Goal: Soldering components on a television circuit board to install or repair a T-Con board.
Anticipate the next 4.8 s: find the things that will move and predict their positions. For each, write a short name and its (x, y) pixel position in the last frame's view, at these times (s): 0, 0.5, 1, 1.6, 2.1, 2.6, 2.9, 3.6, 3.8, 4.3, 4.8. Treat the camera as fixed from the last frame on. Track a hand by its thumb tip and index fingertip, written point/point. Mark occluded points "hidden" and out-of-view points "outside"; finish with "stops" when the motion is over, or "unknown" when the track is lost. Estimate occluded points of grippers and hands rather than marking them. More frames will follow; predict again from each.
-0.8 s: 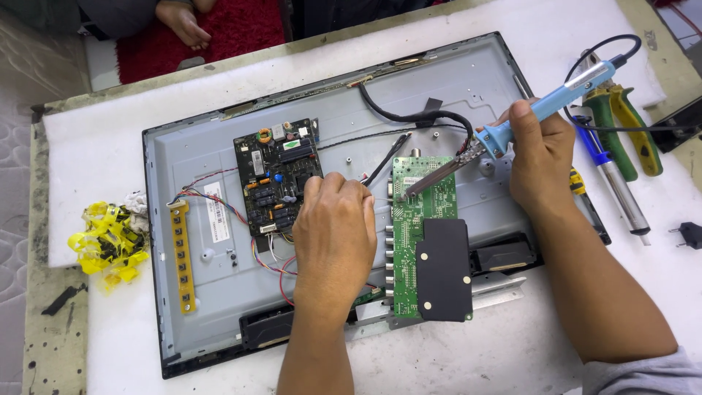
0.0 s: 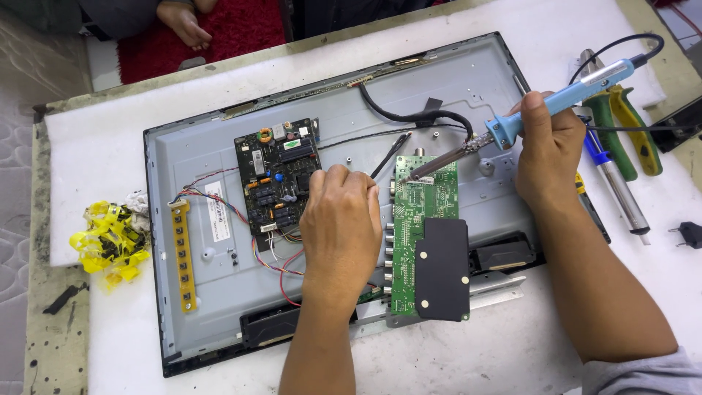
blue soldering iron: (534, 115) (538, 116) (533, 118) (546, 113) (547, 113) (546, 119) (555, 133) (559, 130) (563, 128) (557, 131) (563, 128)
left hand: (376, 190)/(370, 192) (376, 190)/(370, 192) (378, 191)/(371, 194) (382, 193)/(377, 195) (386, 191)/(379, 193) (382, 188)/(377, 188) (382, 188)/(376, 189) (387, 181)/(381, 180) (388, 181)/(381, 182) (384, 180)/(378, 181) (382, 189)/(378, 192)
right hand: (534, 94)/(511, 120) (537, 96)/(515, 120) (530, 99)/(505, 125) (545, 92)/(522, 119) (546, 92)/(522, 118) (541, 100)/(512, 121) (543, 118)/(518, 131) (548, 114)/(525, 126) (553, 111)/(527, 124) (545, 115)/(524, 126) (555, 112)/(527, 125)

